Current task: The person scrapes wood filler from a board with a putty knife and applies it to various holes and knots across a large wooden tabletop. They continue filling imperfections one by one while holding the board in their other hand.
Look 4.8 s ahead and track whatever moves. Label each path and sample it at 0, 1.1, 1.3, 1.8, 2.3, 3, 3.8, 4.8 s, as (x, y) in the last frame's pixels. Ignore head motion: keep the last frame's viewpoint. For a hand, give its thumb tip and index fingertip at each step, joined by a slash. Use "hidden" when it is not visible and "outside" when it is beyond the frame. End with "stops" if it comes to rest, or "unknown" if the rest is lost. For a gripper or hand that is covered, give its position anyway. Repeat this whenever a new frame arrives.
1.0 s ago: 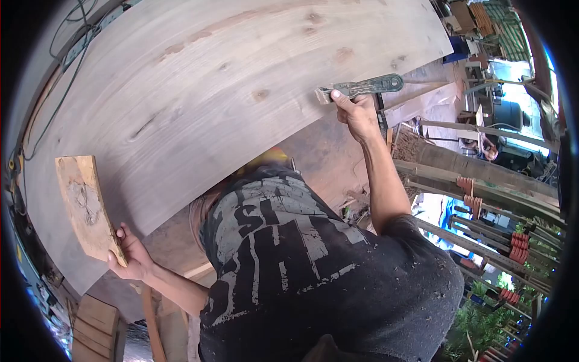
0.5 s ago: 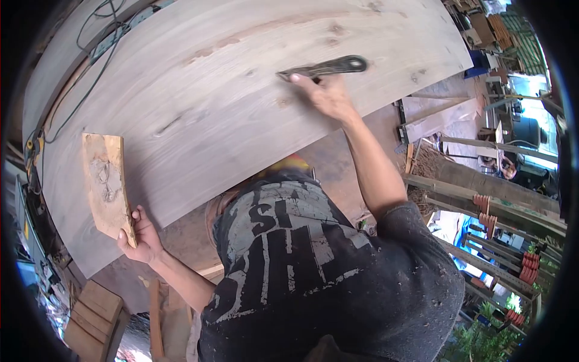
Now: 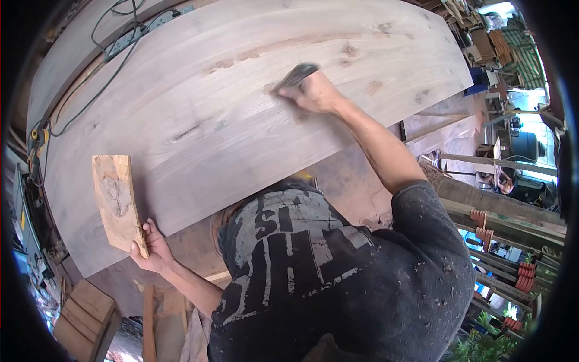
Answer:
putty knife with dark handle: (294, 78) (340, 24) outside (245, 2) (257, 14) outside outside outside
small wooden board with filler: (118, 202) (116, 203) (116, 203) (116, 193) (112, 198) (111, 197) (107, 188) (106, 195)
left hand: (134, 244)/(129, 221) (134, 245)/(129, 226) (134, 245)/(129, 225) (133, 237)/(130, 218) (133, 240)/(126, 221) (133, 238)/(126, 219) (131, 231)/(123, 212) (129, 239)/(123, 219)
right hand: (285, 92)/(287, 88) (312, 33)/(316, 43) outside/(297, 1) (248, 1)/outside (254, 11)/(250, 8) outside outside (246, 3)/outside

